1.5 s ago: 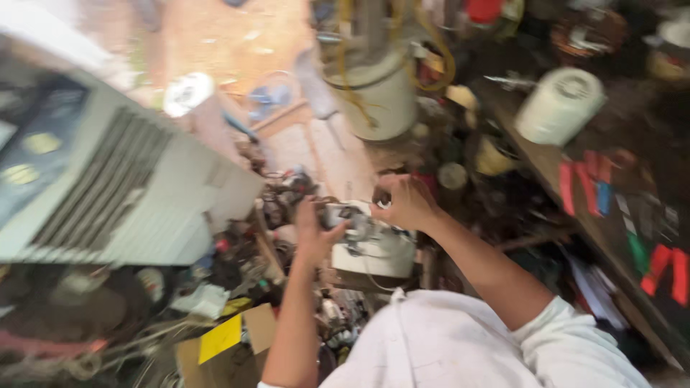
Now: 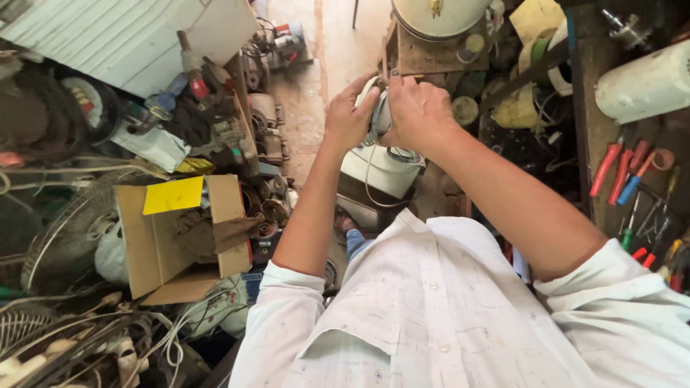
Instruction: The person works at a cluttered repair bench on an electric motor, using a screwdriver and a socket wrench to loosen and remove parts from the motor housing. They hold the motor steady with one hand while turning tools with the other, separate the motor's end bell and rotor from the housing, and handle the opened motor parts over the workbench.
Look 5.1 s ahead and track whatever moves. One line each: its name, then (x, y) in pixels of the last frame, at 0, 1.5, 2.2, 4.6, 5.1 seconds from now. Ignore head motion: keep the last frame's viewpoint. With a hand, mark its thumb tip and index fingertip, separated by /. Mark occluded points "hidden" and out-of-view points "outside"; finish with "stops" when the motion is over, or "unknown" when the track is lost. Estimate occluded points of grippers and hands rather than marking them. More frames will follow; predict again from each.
motor stator with copper windings and rear housing: (382, 113) (452, 166) (430, 197) (396, 191) (396, 191)
left hand: (375, 91)/(374, 73) (353, 175)/(372, 173) (420, 216)/(406, 168) (385, 195)/(383, 168) (384, 194)/(383, 167)
right hand: (385, 144)/(401, 88) (428, 180)/(473, 147) (408, 218)/(451, 187) unknown

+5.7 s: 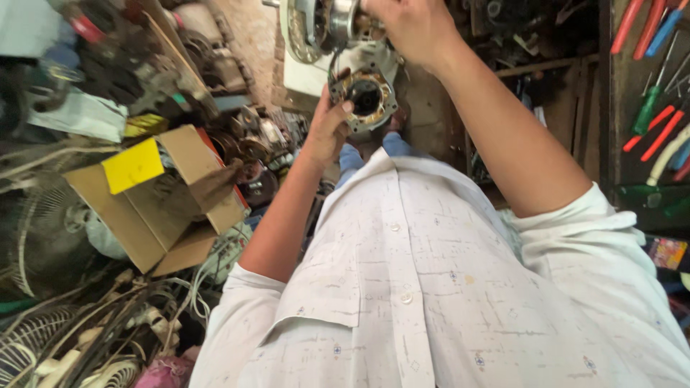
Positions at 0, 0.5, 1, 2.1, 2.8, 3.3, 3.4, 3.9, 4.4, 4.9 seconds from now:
motor stator with copper windings and rear housing: (365, 100) (380, 99) (370, 94) (324, 101) (323, 116) (329, 111) (329, 111) (333, 109) (329, 106) (326, 105)
metal rotor with shaft: (345, 18) (336, 18) (336, 18) outside (326, 5) (334, 2) (330, 13) (340, 21) (350, 29) (363, 27)
white table fan body with round front plate: (323, 48) (323, 48) (323, 48) (332, 50) (337, 52) (342, 48) (342, 55) (338, 33) (337, 38) (345, 34)
left hand: (350, 105)/(347, 71) (369, 109)/(354, 73) (337, 90)/(365, 77) (305, 87)/(305, 49) (318, 114)/outside (327, 110)/outside (327, 114)/outside (332, 110)/outside (328, 108)/outside (326, 106)/outside
right hand: (364, 3)/(369, 4) (396, 126)/(404, 63) (388, 138)/(389, 56) (336, 40)/outside (334, 40)/outside (327, 29)/outside (326, 19)/(345, 5) (348, 34)/outside (343, 41)/(368, 13) (346, 37)/(371, 19)

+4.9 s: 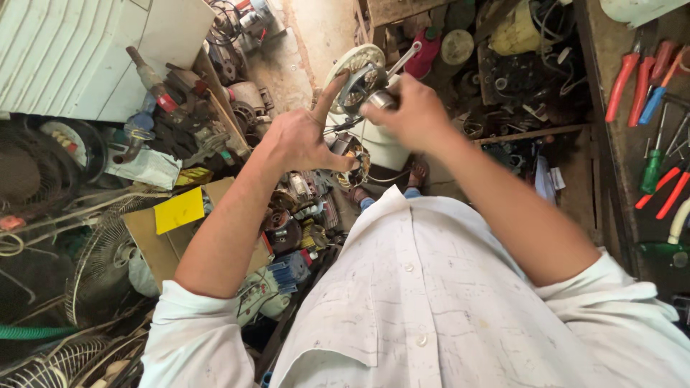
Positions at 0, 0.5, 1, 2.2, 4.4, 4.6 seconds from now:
motor stator with copper windings and rear housing: (348, 162) (348, 160) (350, 160) (352, 160) (388, 165) (381, 165)
metal rotor with shaft: (381, 102) (382, 114) (383, 120) (422, 144) hidden hidden
white table fan body with round front plate: (367, 108) (369, 107) (372, 107) (376, 103) (392, 95) (392, 95)
left hand: (348, 163)/(338, 71) (348, 163)/(341, 72) (347, 163)/(343, 76) (352, 162)/(338, 66) (361, 165)/(364, 144) (352, 162)/(363, 147)
right hand: (367, 110)/(387, 97) (373, 105)/(382, 107) (379, 111)/(383, 112) (412, 157)/(439, 133) unknown

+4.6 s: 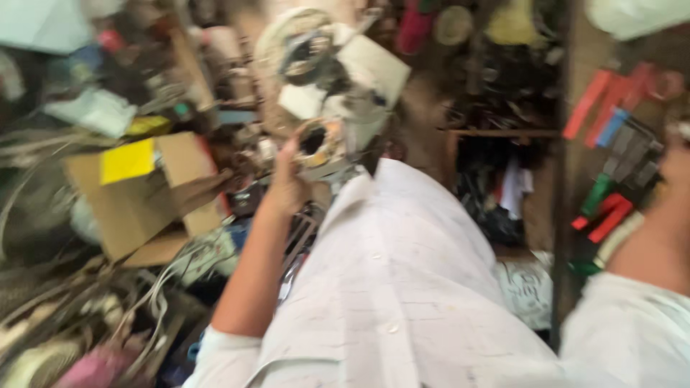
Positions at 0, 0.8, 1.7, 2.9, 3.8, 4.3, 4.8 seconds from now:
motor stator with copper windings and rear housing: (323, 148) (308, 174) (317, 169) (333, 123) (313, 75) (317, 66) (325, 65)
white table fan body with round front plate: (334, 78) (334, 78) (334, 78) (334, 78) (315, 81) (302, 77) (298, 75)
left hand: (289, 142)/(311, 125) (283, 164)/(300, 139) (290, 161)/(310, 140) (279, 110)/(292, 101) (288, 22)/outside (288, 24)/outside (306, 65)/outside

